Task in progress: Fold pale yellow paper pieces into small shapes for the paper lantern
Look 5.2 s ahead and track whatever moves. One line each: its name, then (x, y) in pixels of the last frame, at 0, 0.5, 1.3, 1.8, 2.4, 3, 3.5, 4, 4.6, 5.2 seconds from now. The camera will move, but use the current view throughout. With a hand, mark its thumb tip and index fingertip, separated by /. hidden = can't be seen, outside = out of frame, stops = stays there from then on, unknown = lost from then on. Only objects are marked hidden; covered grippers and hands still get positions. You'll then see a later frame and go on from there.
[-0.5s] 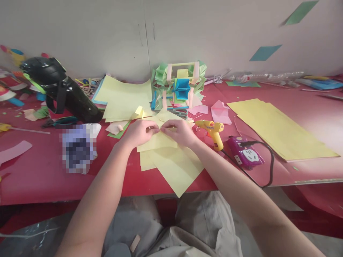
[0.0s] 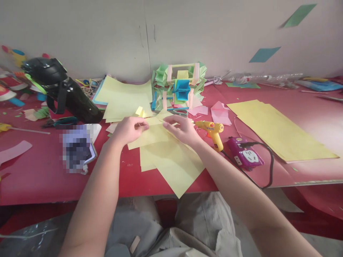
small pale yellow paper piece: (153, 134) (155, 138) (158, 124) (163, 126) (161, 129) (160, 128) (161, 128) (160, 129) (163, 140) (163, 142)
left hand: (148, 127)/(147, 128) (151, 129)/(151, 130) (149, 124)/(149, 120) (163, 123)/(161, 123) (161, 123)/(160, 119) (159, 124)/(155, 112) (159, 120)/(156, 115) (158, 121)/(155, 118) (164, 130)/(161, 125) (165, 130)/(162, 124)
right hand: (166, 123)/(165, 124) (164, 127)/(161, 130) (172, 117)/(169, 118) (166, 120)/(165, 122) (167, 121)/(163, 120) (171, 122)/(163, 118) (165, 123)/(165, 121) (163, 125)/(164, 121) (161, 125)/(163, 127) (161, 125)/(163, 128)

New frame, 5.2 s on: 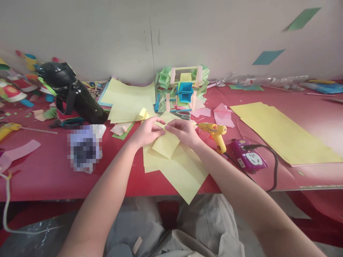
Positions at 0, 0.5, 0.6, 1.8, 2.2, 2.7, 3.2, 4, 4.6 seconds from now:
small pale yellow paper piece: (167, 143) (166, 141) (164, 139) (165, 130) (166, 129) (166, 128) (169, 122) (168, 131) (168, 130)
left hand: (169, 132)/(166, 125) (167, 128)/(162, 129) (166, 127)/(161, 128) (164, 125)/(160, 125) (165, 126)/(159, 125) (163, 125)/(159, 122) (162, 122)/(162, 115) (167, 123)/(164, 120) (169, 125)/(166, 127)
right hand: (165, 127)/(166, 129) (166, 126)/(168, 130) (166, 126)/(169, 131) (171, 119)/(171, 124) (170, 120)/(172, 124) (167, 125)/(168, 123) (167, 127)/(172, 121) (170, 121)/(172, 127) (169, 121)/(175, 127)

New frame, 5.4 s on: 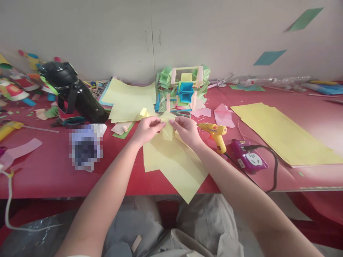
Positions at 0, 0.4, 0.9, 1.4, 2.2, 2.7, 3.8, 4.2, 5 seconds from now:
left hand: (169, 124)/(164, 127) (167, 122)/(165, 121) (168, 123)/(168, 122) (168, 122)/(167, 125) (167, 122)/(166, 125) (167, 122)/(165, 125) (167, 122)/(165, 124) (163, 124)/(162, 122) (163, 122)/(161, 120)
right hand: (169, 120)/(175, 128) (168, 121)/(171, 129) (167, 122)/(168, 128) (165, 124)/(166, 131) (165, 125)/(166, 131) (165, 126)/(166, 130) (166, 126)/(167, 131) (168, 125)/(168, 129) (173, 122)/(169, 124)

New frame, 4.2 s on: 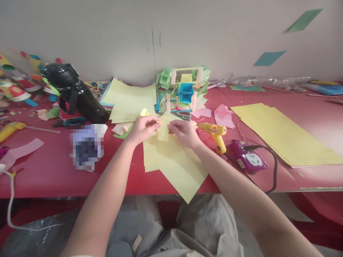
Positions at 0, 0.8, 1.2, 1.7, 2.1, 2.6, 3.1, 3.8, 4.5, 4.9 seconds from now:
small pale yellow paper piece: (163, 131) (165, 126) (163, 127) (163, 128) (164, 127) (167, 124) (167, 123) (166, 122) (163, 122) (161, 122)
right hand: (168, 125)/(168, 129) (173, 123)/(169, 125) (170, 124)/(167, 125) (170, 123)/(168, 125) (172, 121)/(170, 125) (173, 119)/(172, 123) (175, 118)/(173, 122) (171, 122)/(168, 124) (173, 120)/(172, 114) (163, 132)/(162, 117)

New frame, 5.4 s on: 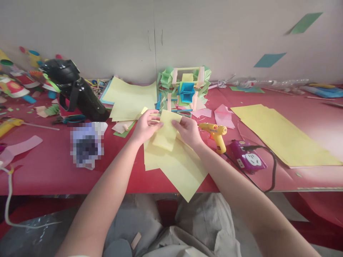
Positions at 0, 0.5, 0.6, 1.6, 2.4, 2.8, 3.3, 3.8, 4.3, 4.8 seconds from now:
left hand: (164, 125)/(159, 113) (165, 125)/(161, 117) (165, 125)/(164, 121) (162, 125)/(159, 122) (161, 124)/(160, 121) (163, 125)/(161, 122) (164, 120)/(166, 121) stops
right hand: (172, 120)/(172, 123) (174, 119)/(175, 116) (174, 119)/(175, 116) (176, 120)/(176, 121) (176, 121)/(175, 122) (169, 125)/(171, 120) (168, 126)/(168, 128) (169, 124)/(174, 133) (168, 127)/(172, 133) (170, 123)/(174, 131)

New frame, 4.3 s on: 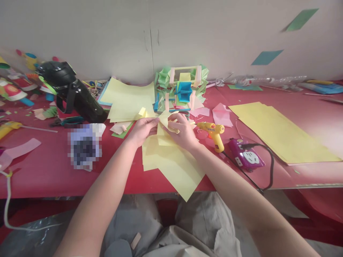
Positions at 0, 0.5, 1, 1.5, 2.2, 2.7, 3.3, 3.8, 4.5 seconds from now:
left hand: (162, 118)/(164, 122) (166, 122)/(166, 122) (163, 121)/(163, 123) (163, 118)/(159, 126) (157, 114)/(154, 122) (156, 113)/(155, 120) (158, 113)/(153, 123) (162, 118)/(162, 117) (160, 115)/(154, 126)
right hand: (165, 126)/(169, 133) (167, 123)/(172, 130) (167, 124)/(170, 131) (167, 125)/(172, 132) (165, 123)/(168, 120) (166, 124)/(173, 117) (166, 123)/(171, 114) stops

